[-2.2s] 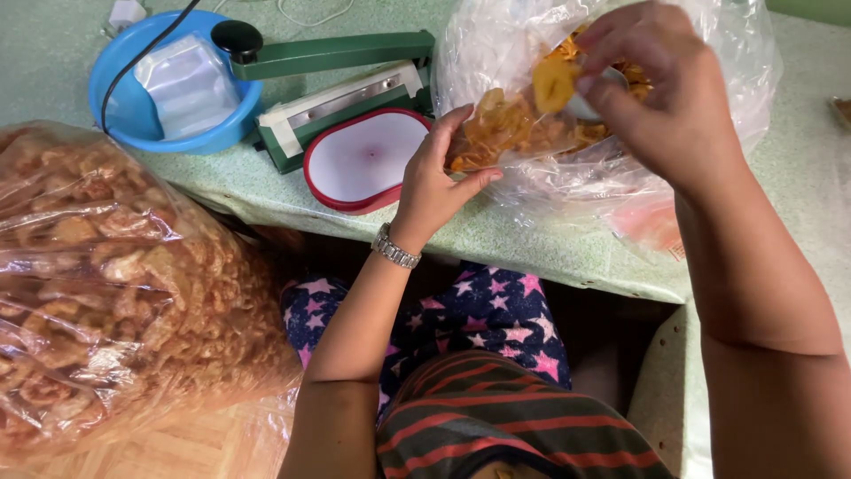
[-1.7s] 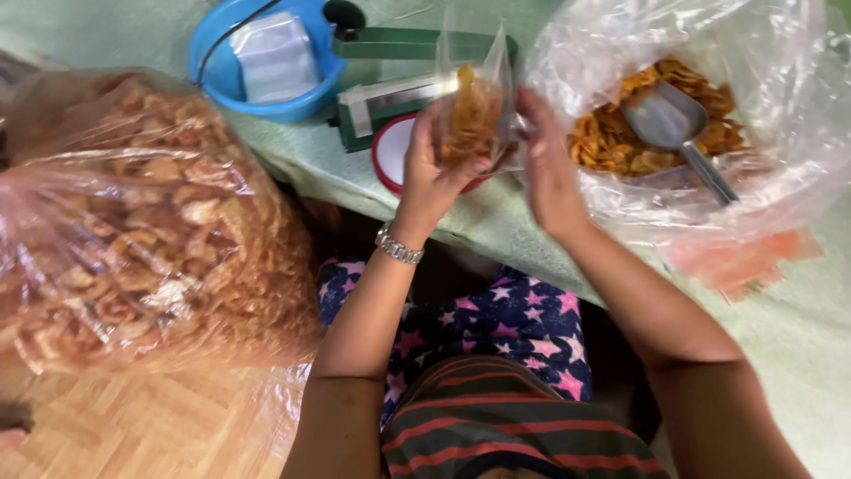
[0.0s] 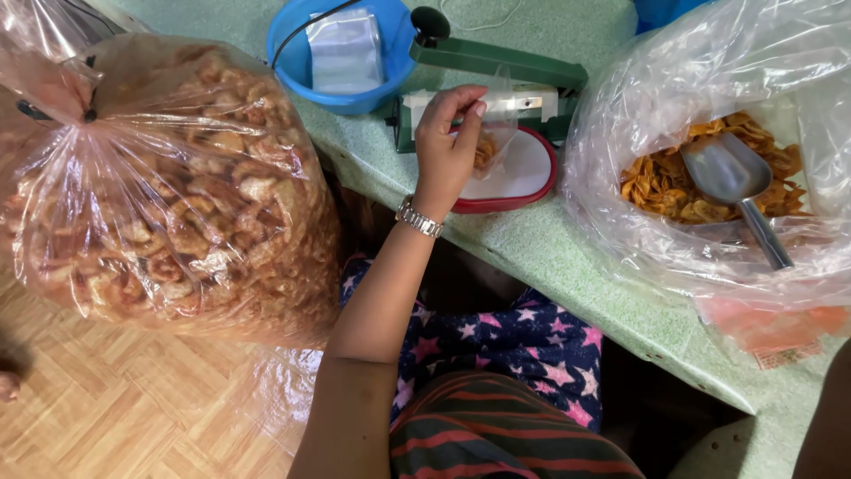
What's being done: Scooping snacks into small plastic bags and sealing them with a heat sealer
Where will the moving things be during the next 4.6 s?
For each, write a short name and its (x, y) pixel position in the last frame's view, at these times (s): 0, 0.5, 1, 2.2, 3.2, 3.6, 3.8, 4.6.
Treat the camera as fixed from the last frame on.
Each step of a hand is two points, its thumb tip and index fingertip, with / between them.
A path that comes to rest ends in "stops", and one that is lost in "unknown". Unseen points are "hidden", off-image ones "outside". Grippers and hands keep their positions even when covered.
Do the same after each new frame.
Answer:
small clear snack bag: (489, 140) (477, 146) (487, 145) (444, 135) (488, 151) (481, 139) stops
green heat sealer with hinged arm: (499, 61) (499, 61) (499, 61) (499, 61) (498, 77) (495, 77) stops
left hand: (481, 113)/(484, 96) (473, 116)/(477, 93) (496, 109)/(498, 95) (369, 117)/(370, 118) (431, 69)/(443, 71) (428, 67)/(438, 65) (432, 59)/(440, 57) outside/(435, 35)

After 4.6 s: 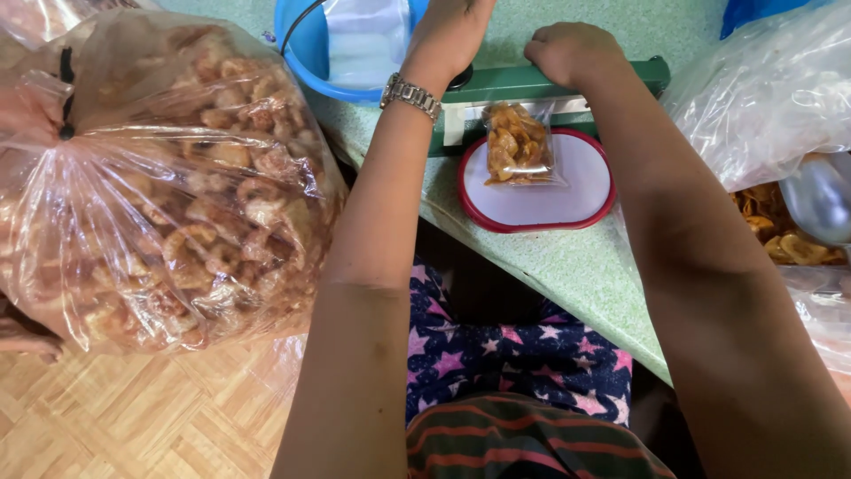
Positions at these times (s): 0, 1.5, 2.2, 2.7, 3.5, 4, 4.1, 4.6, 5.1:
small clear snack bag: (520, 144) (509, 173) outside outside stops
small clear snack bag: hidden hidden hidden hidden (518, 196) (625, 194) (613, 187) (617, 161) (747, 202)
metal scoop: (822, 202) (822, 202) (822, 202) (822, 202) (822, 216) (840, 165) (847, 150) (749, 193) outside
left hand: outside/(475, 32) (459, 108)/(428, 80) (420, 102)/(422, 88) (409, 106)/(384, 113) (508, 193)/(503, 192) (652, 232)/(674, 211) (686, 224)/(709, 208) (721, 212)/(728, 201) (742, 207)/(791, 170)
right hand: (532, 52)/(537, 57) (506, 172)/(541, 155) outside outside outside outside outside (762, 246)/(772, 230) outside

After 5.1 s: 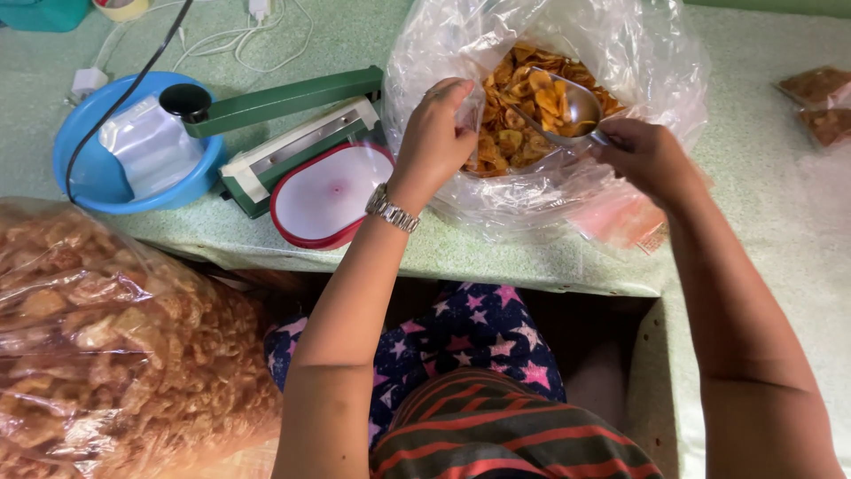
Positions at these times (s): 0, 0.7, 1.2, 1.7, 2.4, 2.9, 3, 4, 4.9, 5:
small clear snack bag: (465, 122) (540, 136) (547, 118) (545, 124) (519, 75) (512, 77) (515, 78) (506, 152) (469, 129) (430, 133)
metal scoop: (561, 109) (585, 119) (583, 92) (585, 100) (562, 92) (513, 98) stops
yellow banana chip: hidden hidden hidden hidden hidden hidden hidden hidden (515, 68) (549, 48)
left hand: (465, 128)/(473, 86) (526, 135)/(541, 106) (508, 115)/(521, 104) (509, 115)/(515, 114) (505, 61)/(512, 28) (515, 21)/(530, 19) (509, 19)/(522, 25) (475, 178)/(495, 136) (468, 176)/(451, 135) (437, 158)/(424, 129)
right hand: (597, 154)/(594, 146) (640, 131)/(639, 116) (640, 103)/(633, 90) (653, 104)/(649, 89) (595, 131)/(589, 119) (550, 91)/(550, 47) (537, 89)/(543, 33) (525, 155)/(520, 143) (515, 54)/(521, 60) (545, 32)/(558, 52)

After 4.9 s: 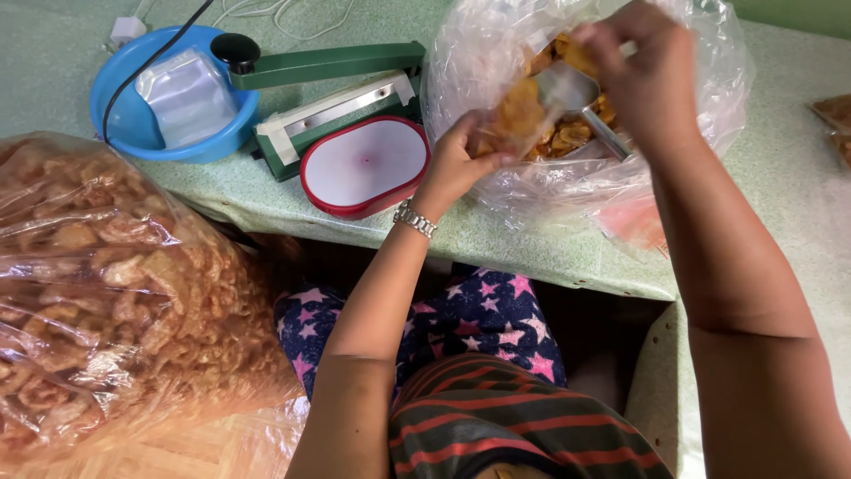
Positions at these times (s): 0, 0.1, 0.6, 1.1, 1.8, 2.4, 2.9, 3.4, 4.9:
small clear snack bag: (519, 113) (480, 112) (414, 95) (352, 112) (354, 142) (350, 142) (350, 143) (349, 139) (326, 141)
yellow banana chip: (580, 53) (614, 38) hidden hidden hidden hidden hidden hidden hidden
left hand: (510, 160)/(500, 117) (484, 137)/(474, 107) (425, 121)/(382, 57) (376, 131)/(313, 82) (326, 96)/(326, 76) (333, 107)/(321, 81) (331, 112)/(319, 86) (320, 111)/(307, 88) (229, 142)/(231, 147)
right hand: (582, 39)/(587, 46) (612, 22)/(622, 44) (449, 102)/(440, 70) (372, 116)/(365, 78) (350, 100)/(345, 73) (365, 98)/(359, 72) (372, 113)/(344, 80) (375, 103)/(353, 98) (263, 68)/(262, 70)

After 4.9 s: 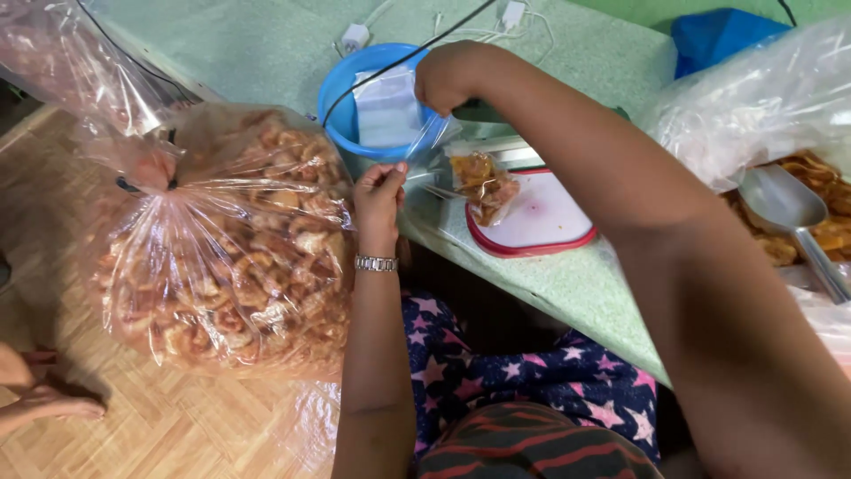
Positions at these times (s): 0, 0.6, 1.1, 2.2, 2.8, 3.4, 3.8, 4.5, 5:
small clear snack bag: (479, 182) (518, 175) (526, 181) (510, 174) (509, 172) (509, 172) (509, 172) (502, 170) (553, 235)
green heat sealer with hinged arm: (485, 112) (485, 112) (518, 116) (512, 116) (511, 114) (511, 115) (517, 114) (517, 127) (517, 127)
left hand: (401, 168)/(400, 171) (463, 126)/(456, 129) (445, 110)/(454, 119) (471, 52)/(468, 86) (459, 42)/(447, 87) (458, 39)/(448, 83) (415, 49)/(436, 48) (514, 189)/(479, 162) (578, 276)/(533, 218)
right hand: (448, 109)/(445, 110) (529, 87)/(525, 94) (527, 108)/(522, 117) (510, 97)/(520, 106) (507, 93)/(519, 105) (506, 92)/(516, 101) (506, 81)/(515, 92) (516, 181)/(527, 176) (562, 288)/(587, 250)

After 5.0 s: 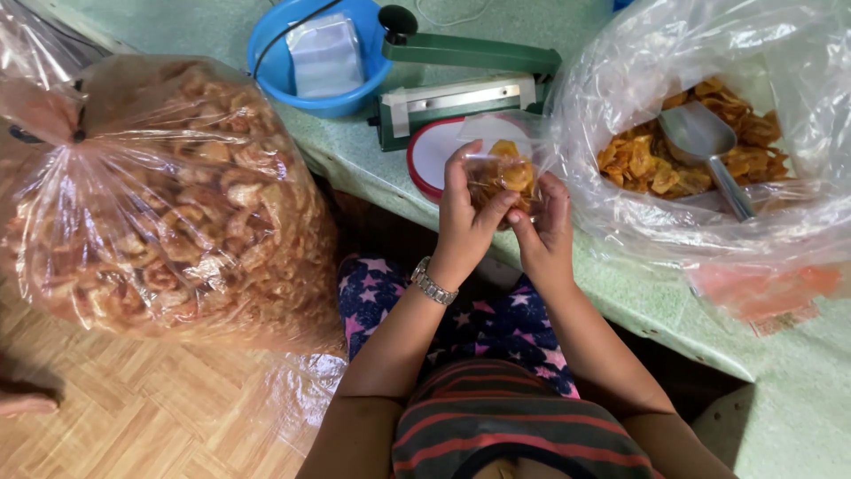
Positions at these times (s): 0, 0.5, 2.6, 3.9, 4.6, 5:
small clear snack bag: (503, 173) (736, 228) hidden outside stops
small clear plastic bag: hidden hidden (348, 69) (517, 132) (505, 154) (521, 139)
metal scoop: (699, 136) (699, 136) (699, 136) (675, 166) (623, 191) (641, 182)
left hand: (522, 195)/(482, 144) (565, 242)/(551, 188) (347, 84)/(331, 79) (535, 146)/(540, 149) (556, 177)/(563, 158) (575, 160)/(586, 141)
right hand: (509, 214)/(532, 178) (762, 267)/(788, 253) (736, 184)/(733, 168) (757, 171)/(738, 171) (682, 227)/(653, 204) (709, 228)/(691, 199)

